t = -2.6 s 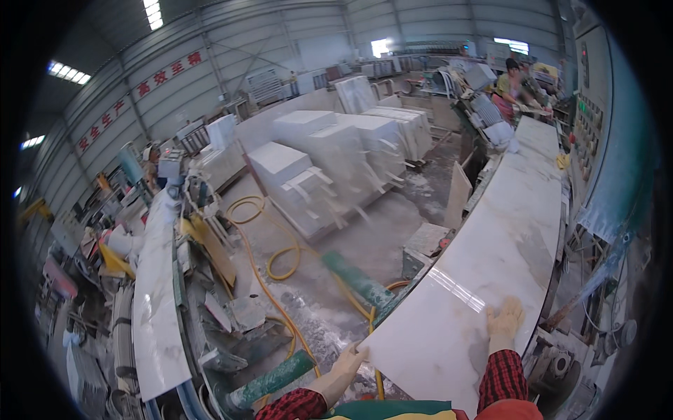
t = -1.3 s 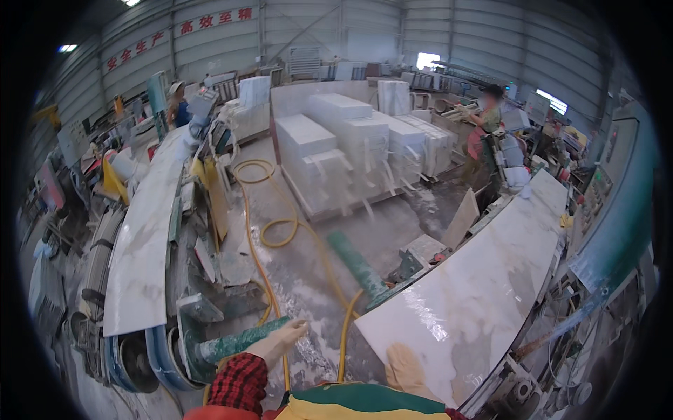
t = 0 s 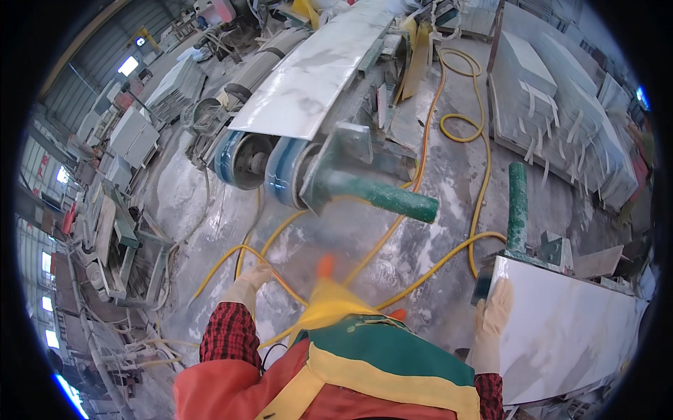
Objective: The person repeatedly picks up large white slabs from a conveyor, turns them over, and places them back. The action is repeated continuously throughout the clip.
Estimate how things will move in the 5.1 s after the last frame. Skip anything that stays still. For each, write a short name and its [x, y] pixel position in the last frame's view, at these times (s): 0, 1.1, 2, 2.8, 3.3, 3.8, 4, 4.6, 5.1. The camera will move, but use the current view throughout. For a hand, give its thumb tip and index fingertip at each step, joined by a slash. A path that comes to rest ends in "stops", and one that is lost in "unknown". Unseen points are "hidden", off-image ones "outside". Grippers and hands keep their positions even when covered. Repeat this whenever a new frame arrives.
white marble slab with grey spot: [286, 102] [286, 102] [293, 108] [291, 116] [291, 117] [288, 117] stops
white marble slab with tan patch: [547, 334] hidden [550, 320] stops
left hand: [270, 270]/[271, 269] [243, 217]/[245, 216] [260, 136]/[261, 121] [261, 130]/[263, 116] [260, 132]/[262, 117] [258, 133]/[260, 118] stops
right hand: [485, 305]/[504, 280] [315, 152]/[320, 133] [318, 143]/[332, 127] [322, 123]/[336, 109] [319, 122]/[333, 108] [318, 123]/[332, 109] stops

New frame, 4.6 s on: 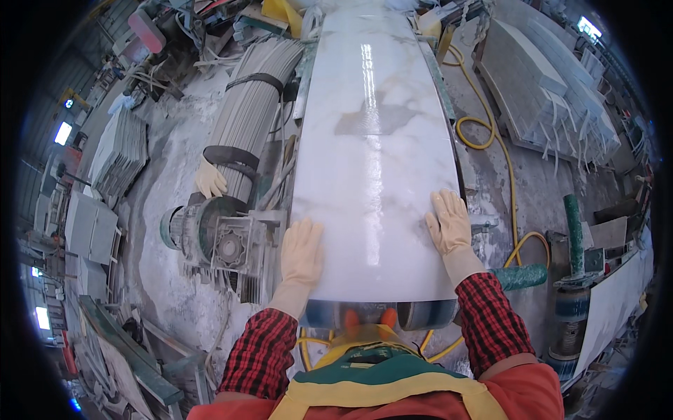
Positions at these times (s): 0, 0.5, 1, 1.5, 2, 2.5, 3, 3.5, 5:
white marble slab with grey spot: [375, 218] [374, 222] [374, 226] [376, 229] [376, 230] [375, 234] [378, 236] [378, 242] [378, 252]
left hand: [320, 247]/[319, 226] [320, 248]/[320, 227] [321, 251]/[320, 231] [321, 255]/[320, 234] [322, 259]/[320, 241] [321, 263]/[319, 246] [321, 266]/[318, 248] [321, 270]/[318, 251] [320, 279]/[318, 261]
right hand: [429, 216]/[437, 194] [431, 218]/[437, 197] [431, 221]/[439, 201] [430, 227]/[440, 206] [437, 226]/[438, 210] [438, 231]/[440, 214] [437, 234]/[439, 217] [437, 238]/[439, 223] [436, 247]/[439, 230]

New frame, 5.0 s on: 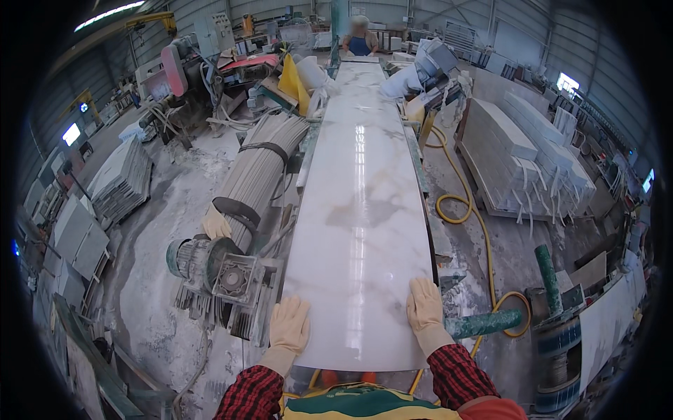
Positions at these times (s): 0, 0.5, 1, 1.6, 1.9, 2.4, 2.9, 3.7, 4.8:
white marble slab with grey spot: [360, 297] [359, 300] [359, 306] [359, 320] [361, 324] [363, 311] [374, 305] [551, 359] [546, 372]
left hand: [307, 320]/[307, 304] [306, 323]/[306, 308] [303, 326]/[303, 309] [313, 323]/[323, 308] [331, 266]/[341, 249] [341, 232]/[335, 229] [353, 222]/[336, 210] [506, 296]/[492, 307] [550, 325]/[536, 327]
right hand: [411, 297]/[413, 283] [411, 301]/[414, 286] [421, 372]/[425, 356] [373, 373]/[372, 373] [372, 375]/[375, 374] [370, 374]/[370, 370] [370, 371]/[367, 363] [570, 397]/[567, 395] [546, 415]/[543, 419]

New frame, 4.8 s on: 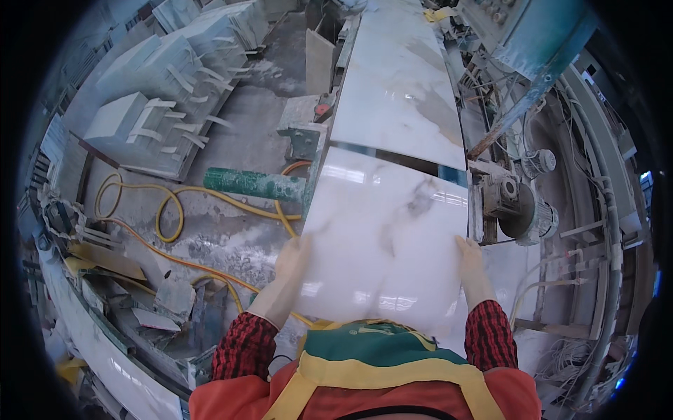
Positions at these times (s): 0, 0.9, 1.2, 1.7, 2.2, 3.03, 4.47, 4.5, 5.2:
white marble slab with grey spot: [384, 244] [394, 221] [393, 218] [396, 213] [401, 205] [398, 190] [404, 196] [402, 199] [400, 204]
left hand: [307, 236]/[303, 246] [316, 222]/[307, 233] [316, 223]/[304, 231] [318, 218]/[307, 226] [356, 209]/[354, 183] [361, 203]/[358, 177] [299, 247]/[304, 244] [298, 247]/[304, 244] [301, 235]/[308, 231]
right hand: [456, 245]/[460, 240] [447, 265]/[455, 254] [455, 250]/[452, 254] [452, 252]/[454, 254] [416, 211]/[433, 188] [411, 183]/[430, 161] [390, 187]/[376, 182] [370, 203]/[358, 196] [342, 260]/[333, 240]

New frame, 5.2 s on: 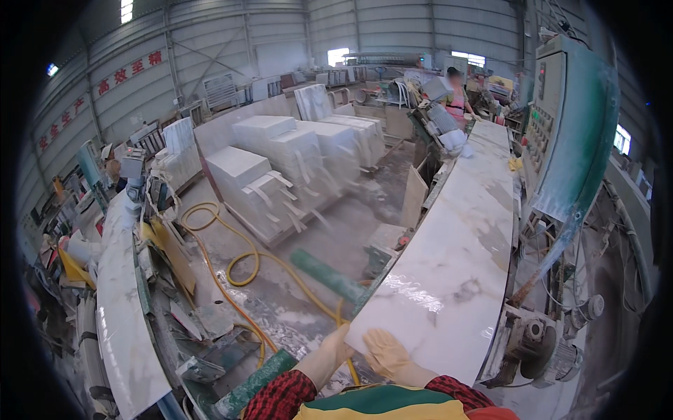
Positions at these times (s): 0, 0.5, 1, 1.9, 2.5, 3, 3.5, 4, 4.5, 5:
white marble slab with grey spot: [429, 323] [432, 319] [433, 314] [428, 319] [431, 298] [395, 307] stops
white marble slab with grey-brown veins: [131, 362] [131, 362] [131, 362] [131, 362] [131, 362] [131, 362] [129, 385] [127, 392] stops
left hand: [347, 326]/[353, 326] [351, 325]/[357, 325] [354, 322]/[359, 321] outside outside outside outside outside [147, 415]/[133, 403] [148, 418]/[135, 406]
right hand: [367, 354]/[368, 336] [435, 389]/[438, 369] [440, 389]/[452, 366] [417, 360]/[406, 339] [428, 346]/[416, 323] [254, 409]/[236, 392] [176, 401]/[164, 384] [175, 399]/[163, 382] [179, 393]/[167, 375] [173, 382]/[166, 365]

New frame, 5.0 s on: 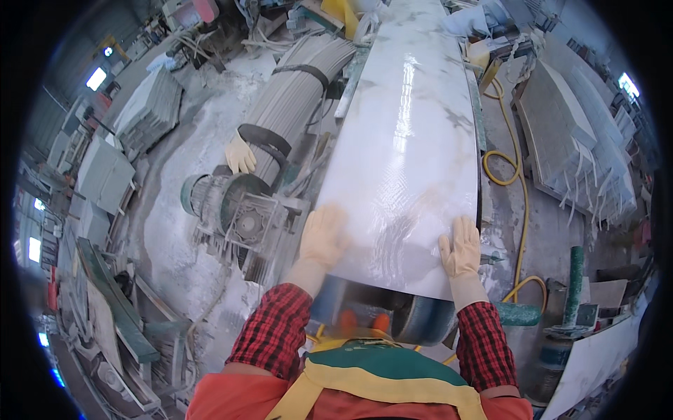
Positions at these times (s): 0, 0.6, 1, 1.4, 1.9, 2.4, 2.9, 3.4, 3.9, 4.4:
white marble slab with grey-brown veins: [400, 220] [403, 227] [404, 221] [405, 227] [401, 230] [400, 233] [400, 237] [399, 240] [397, 243] [397, 246]
left hand: [347, 238]/[343, 212] [347, 242]/[344, 221] [350, 244]/[345, 221] [348, 245]/[344, 225] [347, 250]/[344, 226] [347, 254]/[343, 230] [346, 256]/[342, 235] [343, 258]/[339, 241] [344, 263]/[338, 240] [341, 265]/[337, 246]

